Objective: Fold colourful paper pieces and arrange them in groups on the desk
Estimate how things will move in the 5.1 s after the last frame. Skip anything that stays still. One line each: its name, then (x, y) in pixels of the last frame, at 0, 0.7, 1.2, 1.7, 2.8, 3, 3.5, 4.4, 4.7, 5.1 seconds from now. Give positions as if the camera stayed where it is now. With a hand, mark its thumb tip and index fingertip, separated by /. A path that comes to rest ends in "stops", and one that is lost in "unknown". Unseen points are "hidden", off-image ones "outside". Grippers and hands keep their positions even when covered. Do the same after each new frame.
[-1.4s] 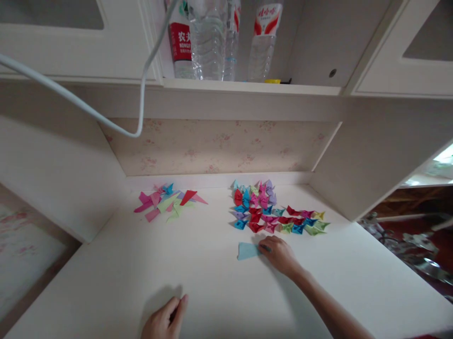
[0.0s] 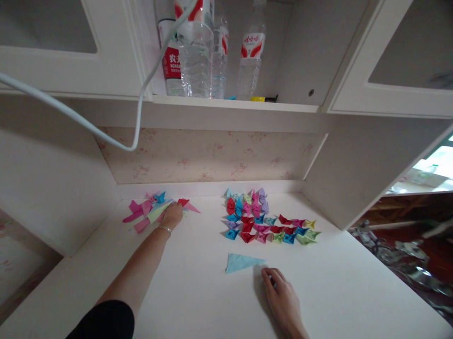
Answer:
red folded paper triangle: (183, 202) (178, 197) (177, 192) (200, 222) (240, 259) (246, 260) (249, 260) (247, 261) (247, 261) (243, 261)
left hand: (180, 211)/(181, 210) (174, 205)/(175, 204) (181, 195)/(179, 193) (202, 219)/(200, 207) (235, 258)/(237, 255) (242, 254)/(242, 258) (246, 254)/(244, 257) (237, 253)/(241, 255) (229, 247)/(229, 253) (196, 288)/(198, 296)
right hand: (264, 272)/(260, 274) (264, 273)/(260, 274) (263, 274)/(259, 275) (263, 274)/(259, 275) (264, 277)/(259, 276) (264, 277)/(259, 276) (264, 277)/(259, 276) (264, 276)/(259, 277) (264, 279)/(260, 276) (262, 265)/(255, 250)

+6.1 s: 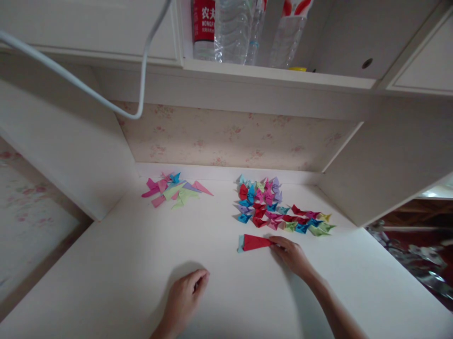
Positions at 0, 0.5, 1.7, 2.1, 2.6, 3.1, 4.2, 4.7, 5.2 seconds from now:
pink folded paper triangle: (202, 188) (202, 188) (195, 186) (206, 180) (255, 235) (258, 242) (269, 245) stops
left hand: (207, 276)/(210, 279) (205, 279)/(210, 282) (200, 269)/(204, 275) (201, 272)/(204, 279) (206, 277)/(210, 279) (206, 276)/(210, 277) (183, 210)/(185, 213) (176, 196)/(171, 198) (178, 195)/(178, 197)
right hand: (274, 245)/(268, 240) (270, 240)/(266, 237) (204, 192)/(208, 189) (221, 183)/(218, 181) (268, 227)/(269, 236) (271, 240)/(270, 243) (279, 260)/(276, 261) stops

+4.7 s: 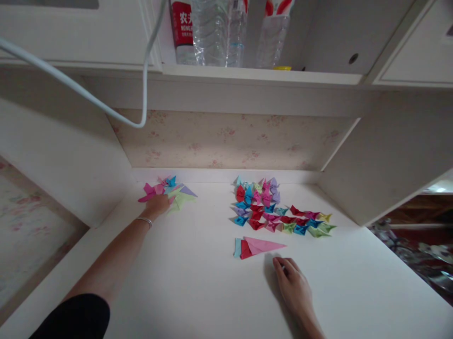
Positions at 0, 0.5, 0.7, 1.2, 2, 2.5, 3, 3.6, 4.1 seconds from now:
light green folded paper triangle: (174, 192) (175, 196) (180, 208) (221, 240) (262, 240) (266, 248) stops
left hand: (172, 200)/(167, 203) (172, 200)/(172, 201) (181, 212)/(187, 206) (221, 232)/(220, 237) (268, 235)/(270, 237) (270, 243)/(273, 245) (272, 243)/(274, 241) stops

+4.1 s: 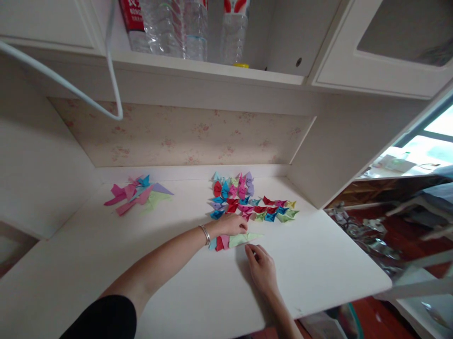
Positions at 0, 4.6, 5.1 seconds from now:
blue origami piece: (144, 181) (256, 179) (255, 181)
right hand: (248, 247)/(244, 251) (260, 179)/(258, 178) (265, 176)/(264, 173)

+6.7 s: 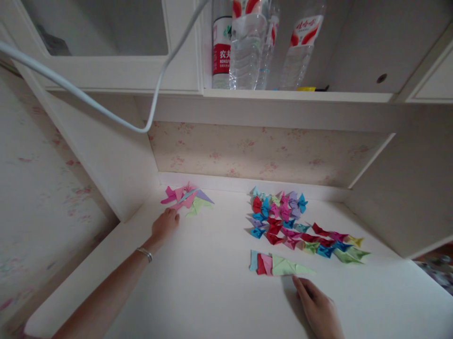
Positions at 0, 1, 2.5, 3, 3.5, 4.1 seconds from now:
pink folded paper triangle: (180, 204) (172, 216) (204, 231) (211, 240) (217, 253) (232, 234)
left hand: (176, 215)/(175, 217) (165, 221)/(167, 217) (202, 236)/(201, 239) (203, 242)/(200, 245) (211, 250)/(211, 249) (224, 232)/(222, 234)

